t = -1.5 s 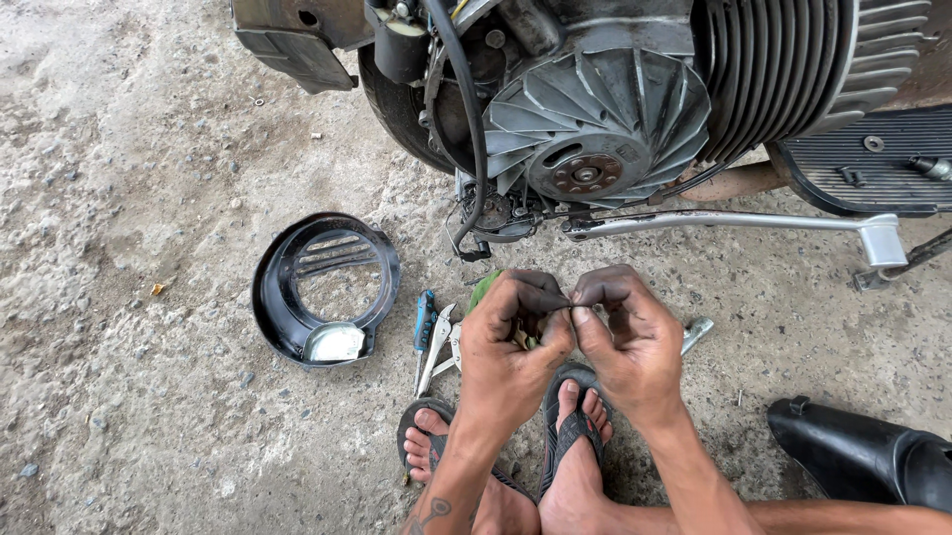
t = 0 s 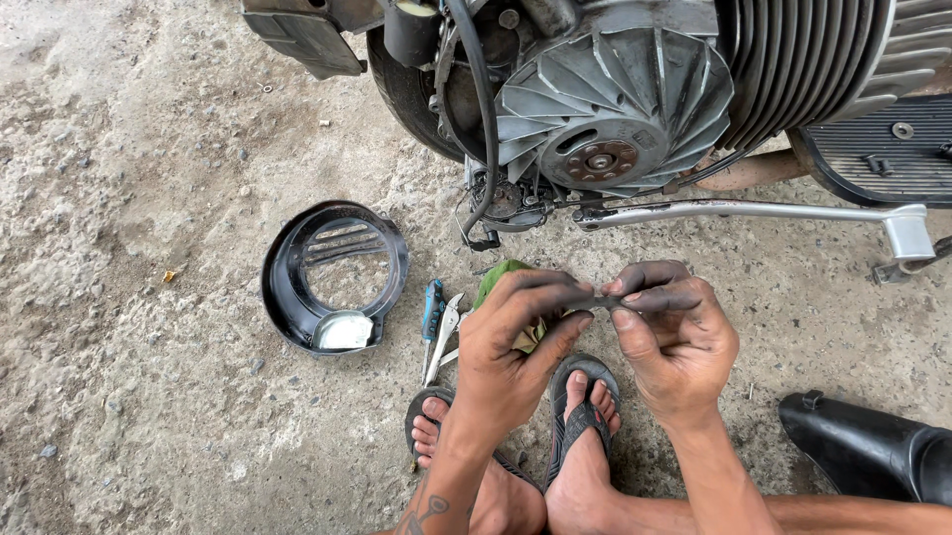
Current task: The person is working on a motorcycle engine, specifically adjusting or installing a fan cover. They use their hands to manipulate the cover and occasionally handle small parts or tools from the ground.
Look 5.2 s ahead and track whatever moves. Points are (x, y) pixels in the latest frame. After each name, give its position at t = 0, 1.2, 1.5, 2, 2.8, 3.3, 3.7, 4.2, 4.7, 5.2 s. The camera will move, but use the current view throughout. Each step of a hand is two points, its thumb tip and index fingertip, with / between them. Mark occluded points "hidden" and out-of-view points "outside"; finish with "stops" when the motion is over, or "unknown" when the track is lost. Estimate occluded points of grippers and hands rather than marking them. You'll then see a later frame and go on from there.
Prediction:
small dark strip of sandpaper: (598, 302) (594, 313) (600, 314) (602, 308) (601, 315) (603, 315) (597, 327) (594, 320) (592, 320) (580, 320)
left hand: (588, 310)/(585, 290) (586, 322)/(583, 322) (594, 321)/(585, 321) (581, 323)/(580, 319) (588, 324)/(590, 314) (595, 327)/(595, 320) (595, 335)/(586, 338) (587, 327)/(577, 327) (585, 331)/(577, 331) (574, 329)/(564, 332)
right hand: (619, 307)/(634, 303) (609, 320)/(618, 313) (608, 329)/(624, 312) (619, 317)/(633, 305) (609, 327)/(613, 315) (610, 328)/(616, 315) (604, 340)/(614, 336) (601, 335)/(611, 327) (599, 331)/(610, 330) (588, 333)/(599, 332)

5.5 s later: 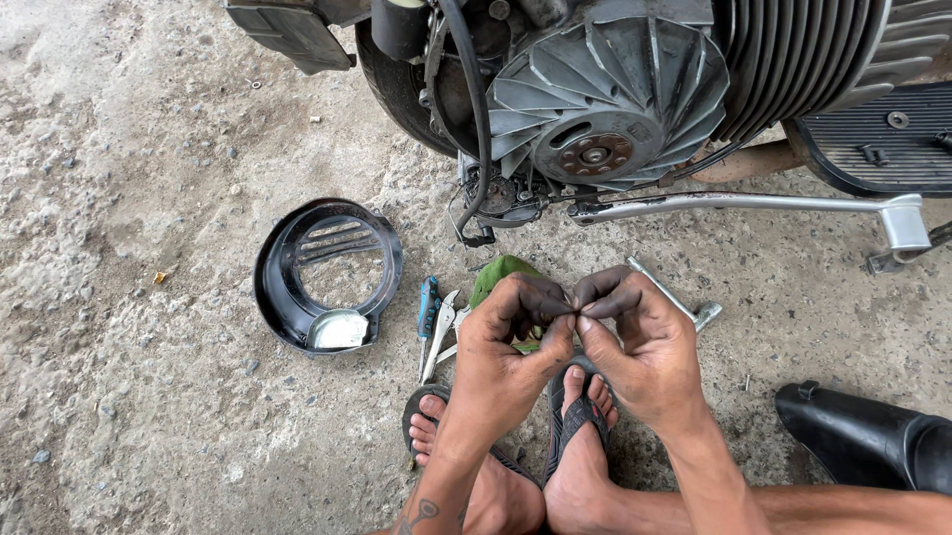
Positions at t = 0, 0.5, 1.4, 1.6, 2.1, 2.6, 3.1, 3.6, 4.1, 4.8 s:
left hand: (568, 320)/(562, 320) (565, 319)/(557, 322) (562, 304)/(561, 302) (561, 302)/(561, 298) (571, 315)/(568, 318) (569, 306)/(573, 304) (575, 320)/(573, 291) (572, 312)/(573, 304) (570, 321)/(565, 322) (554, 324)/(554, 313)
right hand: (584, 323)/(595, 322) (584, 321)/(591, 320) (579, 311)/(587, 305) (583, 308)/(589, 302) (576, 322)/(585, 319) (584, 317)/(594, 310) (597, 301)/(596, 294) (590, 319)/(595, 305) (586, 326)/(588, 318) (578, 328)/(591, 324)

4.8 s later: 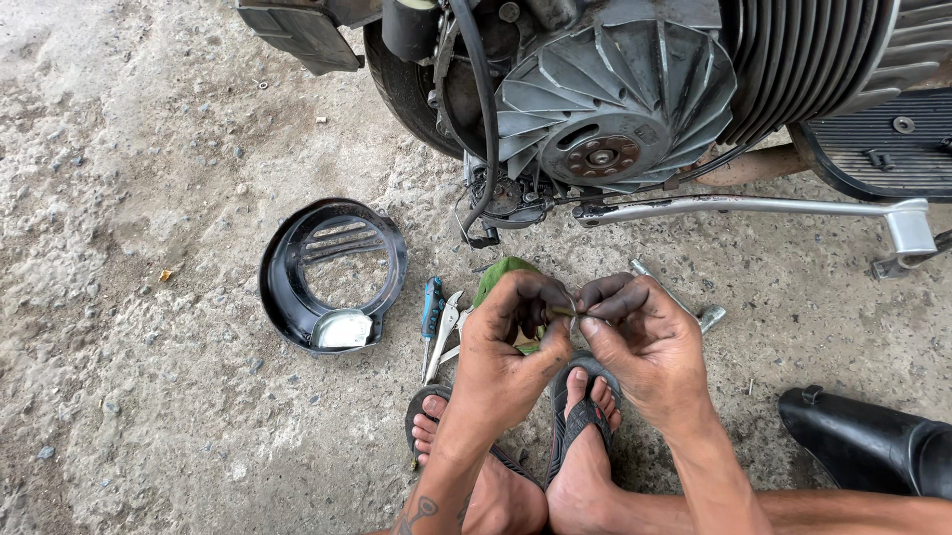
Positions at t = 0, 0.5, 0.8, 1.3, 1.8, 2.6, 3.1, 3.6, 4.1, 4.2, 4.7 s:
left hand: (562, 323)/(563, 312) (576, 317)/(572, 294) (578, 311)/(576, 308) (577, 307)/(577, 303) (569, 309)/(567, 311) (560, 311)/(558, 314) (561, 305)/(558, 306) (568, 308)/(567, 297) (565, 314)/(561, 311) stops
right hand: (586, 327)/(599, 323) (591, 324)/(602, 320) (589, 321)/(599, 320) (585, 314)/(595, 311) (580, 317)/(592, 316) (577, 319)/(585, 318) (579, 314)/(582, 304) stops

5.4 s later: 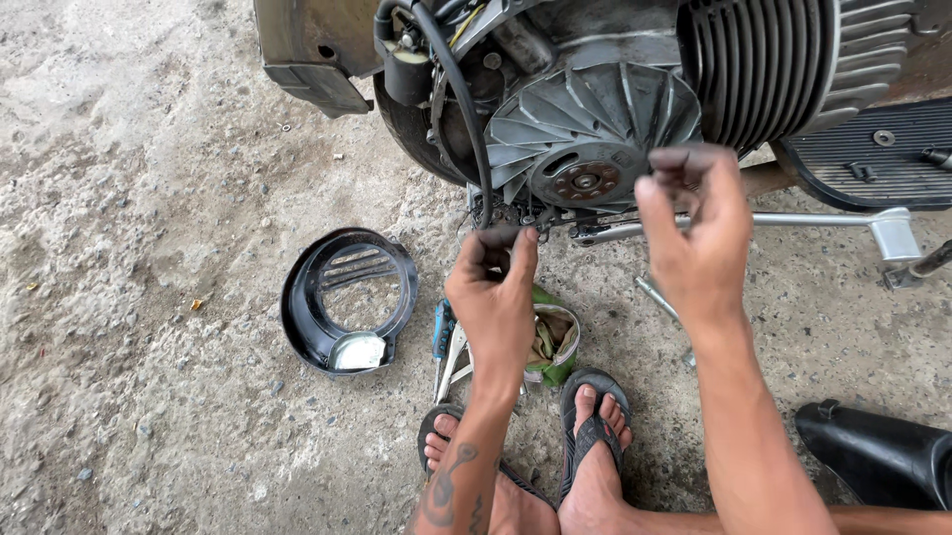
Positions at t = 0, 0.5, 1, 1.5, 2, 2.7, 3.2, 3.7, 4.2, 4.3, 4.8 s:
small dark strip of sandpaper: (525, 226) (546, 171) (550, 167) (558, 164) stops
left hand: (533, 231)/(532, 238) (543, 174)/(544, 193) (546, 169)/(544, 187) (553, 167)/(549, 187) (555, 168)/(552, 187) (551, 165)/(550, 180) (554, 164)/(550, 177) stops
right hand: (645, 178)/(655, 157) (641, 138)/(643, 134) stops

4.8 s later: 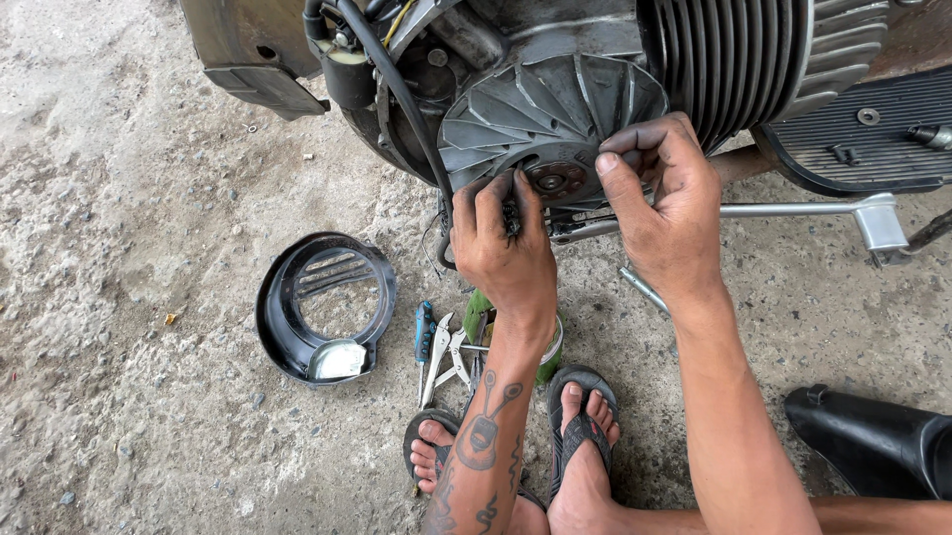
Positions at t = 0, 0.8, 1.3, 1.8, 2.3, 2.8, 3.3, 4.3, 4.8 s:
right hand: (608, 147)/(609, 145) (605, 148)/(607, 145) (605, 149)/(607, 146) (606, 148)/(607, 146) (605, 152)/(607, 148) (601, 151)/(603, 147) (606, 151)/(607, 147) (601, 190)/(596, 182) (608, 130)/(618, 129)

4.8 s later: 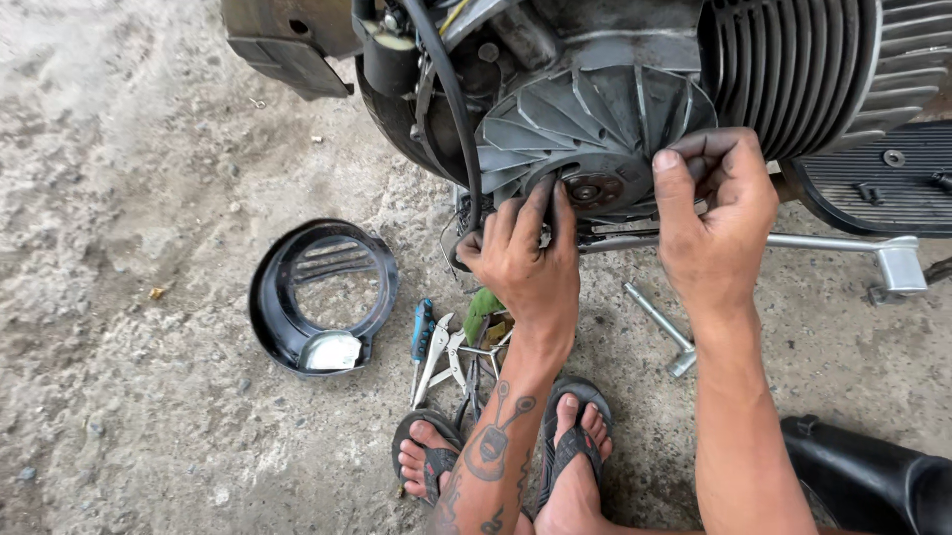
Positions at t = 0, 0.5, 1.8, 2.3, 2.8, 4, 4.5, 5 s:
right hand: (669, 150)/(678, 150) (671, 157)/(678, 161) (667, 161)/(668, 163) stops

